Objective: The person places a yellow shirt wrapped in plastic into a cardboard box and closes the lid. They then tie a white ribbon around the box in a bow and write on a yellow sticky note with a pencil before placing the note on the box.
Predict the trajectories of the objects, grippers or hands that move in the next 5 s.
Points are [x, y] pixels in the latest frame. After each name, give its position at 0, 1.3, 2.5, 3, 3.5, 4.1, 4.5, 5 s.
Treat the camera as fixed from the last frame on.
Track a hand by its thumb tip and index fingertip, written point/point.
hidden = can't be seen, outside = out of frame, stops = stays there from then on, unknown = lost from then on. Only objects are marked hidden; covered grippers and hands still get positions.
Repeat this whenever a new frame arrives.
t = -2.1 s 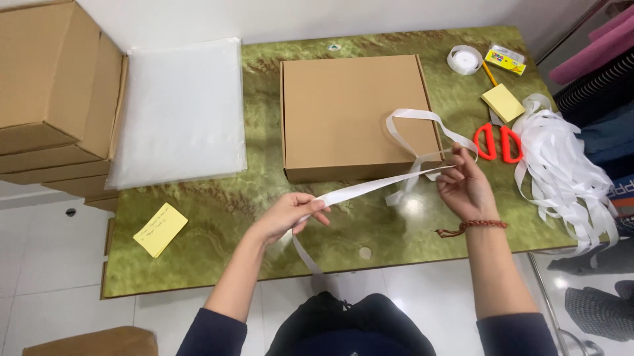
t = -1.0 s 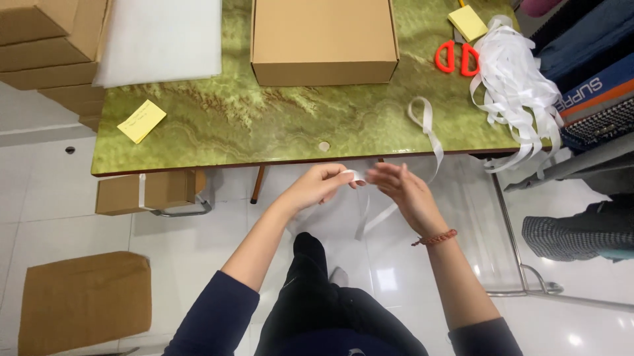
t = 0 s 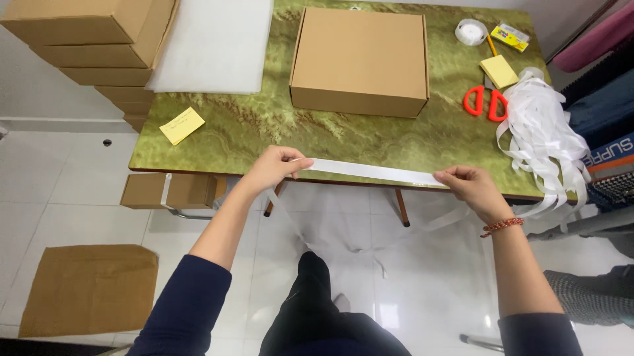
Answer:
brown cardboard box: [361, 60] [361, 60] [361, 60] [363, 80] [361, 75] [364, 63] [373, 35] outside
long white ribbon: [374, 172] [366, 51] [363, 62] [364, 81] [362, 76] [365, 53] [287, 73] [296, 57]
left hand: [311, 165]/[311, 166] [291, 36]/[286, 45] [294, 55]/[291, 61] [296, 78]/[295, 81] [295, 74]/[295, 79] [292, 57]/[293, 61] [289, 29]/[288, 32] [288, 27]/[292, 32]
right hand: [438, 176]/[438, 179] [451, 60]/[453, 68] [435, 70]/[433, 74] [422, 93]/[423, 96] [421, 89]/[423, 95] [424, 77]/[422, 80] [438, 58]/[434, 59] [437, 26]/[435, 31]

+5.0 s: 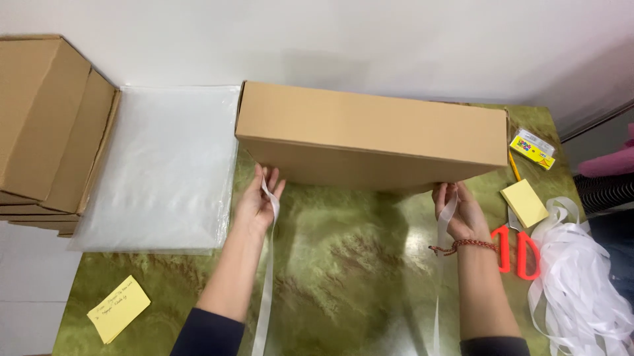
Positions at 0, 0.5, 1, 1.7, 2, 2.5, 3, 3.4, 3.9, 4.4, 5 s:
brown cardboard box: [371, 138] [363, 124] [382, 129] [377, 139] [377, 139] [377, 139] [377, 139] [377, 139] [377, 139] [377, 139] [387, 149]
long white ribbon: [271, 213] [289, 187] [312, 185] [358, 189] [355, 188] [355, 189] [362, 187] [366, 186] [356, 188] [364, 190] [363, 188]
left hand: [259, 167]/[266, 167] [274, 157]/[279, 156] [310, 167]/[313, 171] [360, 178]/[358, 183] [360, 175]/[361, 190] [354, 177]/[349, 197] [358, 176]/[357, 193] [367, 175]/[359, 190] [343, 187]/[344, 184] [296, 167]/[297, 169] [280, 66]/[273, 75]
right hand: [455, 173]/[454, 180] [451, 171]/[444, 171] [404, 172]/[398, 171] [361, 177]/[361, 190] [357, 175]/[359, 190] [377, 182]/[364, 196] [378, 184]/[374, 194] [371, 194]/[377, 189] [372, 198]/[375, 188] [378, 198]/[382, 188] [373, 196]/[370, 195]

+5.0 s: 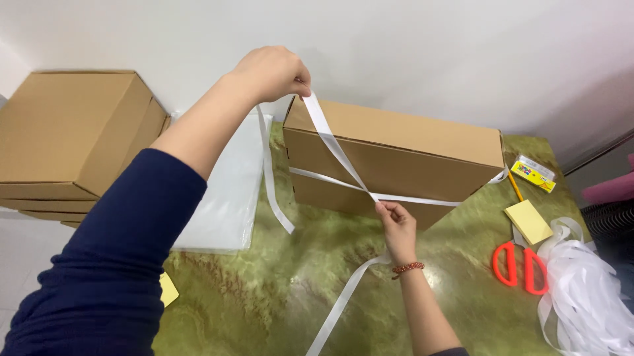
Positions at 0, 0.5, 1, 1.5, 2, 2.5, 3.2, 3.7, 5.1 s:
brown cardboard box: [389, 161] [390, 158] [390, 146] [400, 132] [411, 124] stops
long white ribbon: [369, 193] [363, 193] [385, 184] [374, 176] [376, 171] stops
left hand: [304, 91]/[298, 98] [335, 75]/[327, 86] [332, 93]/[331, 98] [404, 71]/[400, 75] [408, 62]/[406, 65] [404, 96]/[404, 98] [394, 91]/[405, 98] [426, 99]/[397, 115] [419, 87]/[402, 104]
right hand: [378, 205]/[376, 204] [369, 208]/[367, 209] [389, 195]/[387, 199] [373, 196]/[370, 199] [370, 193]/[368, 196] [371, 192]/[366, 194] [372, 187]/[368, 189] stops

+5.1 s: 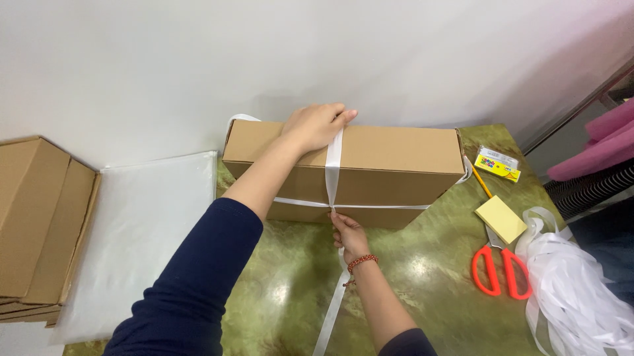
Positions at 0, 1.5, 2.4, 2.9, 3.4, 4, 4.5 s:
brown cardboard box: [343, 172] [343, 172] [338, 164] [311, 167] [304, 247] outside [329, 333]
long white ribbon: [332, 204] [333, 200] [333, 197] [317, 211] [300, 304] [312, 327] [323, 320]
left hand: [350, 112]/[339, 131] [339, 117]/[334, 123] [345, 175]/[331, 127] [272, 155]/[259, 133] [212, 338]/[212, 247] outside outside
right hand: [331, 212]/[329, 215] [332, 209]/[330, 211] [331, 206]/[329, 208] [342, 252]/[338, 259] [385, 250]/[380, 250] [345, 241]/[339, 251] [336, 273]/[330, 279]

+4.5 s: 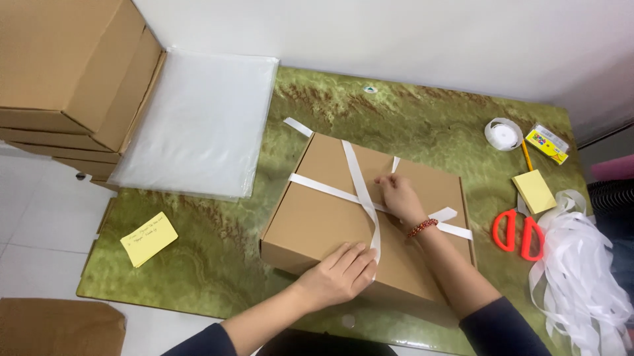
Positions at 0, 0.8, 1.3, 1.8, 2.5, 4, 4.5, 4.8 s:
long white ribbon: [369, 206] [361, 220] [364, 217] [369, 215] [374, 199] [364, 203] [358, 201] [356, 203]
left hand: [376, 272]/[372, 261] [351, 284]/[361, 275] [353, 285]/[371, 283] [375, 218]/[371, 213] [375, 197]/[381, 192] [368, 187]/[370, 199] [364, 183]/[365, 191] [362, 184]/[361, 196]
right hand: [383, 179]/[375, 185] [362, 192]/[363, 202] [367, 190]/[370, 198] [374, 193]/[379, 204] [364, 221]/[358, 200] [395, 183]/[393, 160] [407, 164]/[409, 159] [362, 207]/[365, 195]

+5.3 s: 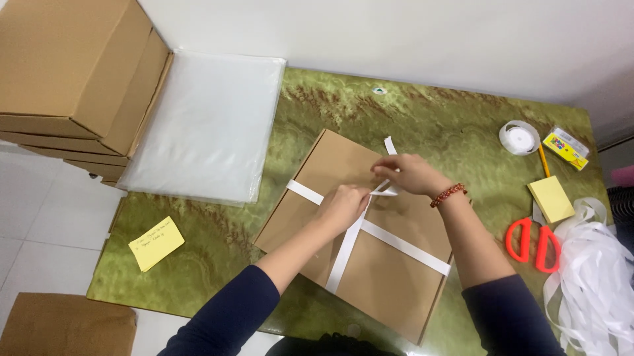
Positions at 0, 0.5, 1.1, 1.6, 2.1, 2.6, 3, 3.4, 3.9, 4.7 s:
long white ribbon: [361, 214] [355, 211] [354, 215] [349, 213] [355, 213] [356, 216] [354, 214] [346, 214] [347, 216] [353, 218]
left hand: [365, 195]/[362, 206] [362, 188]/[361, 201] [359, 192]/[355, 203] [353, 187]/[351, 201] [362, 190]/[357, 204] [364, 193]/[361, 197] [362, 188]/[359, 191] [357, 190]/[355, 191] [355, 196]/[355, 195] [358, 202]/[361, 194]
right hand: [375, 170]/[372, 171] [349, 224]/[354, 224] [346, 237]/[350, 247] [360, 213]/[359, 217] [396, 160]/[396, 157] [391, 166]/[390, 164] [384, 166]/[385, 162] [391, 169]/[394, 169] [399, 159]/[394, 156] [397, 150]/[394, 151]

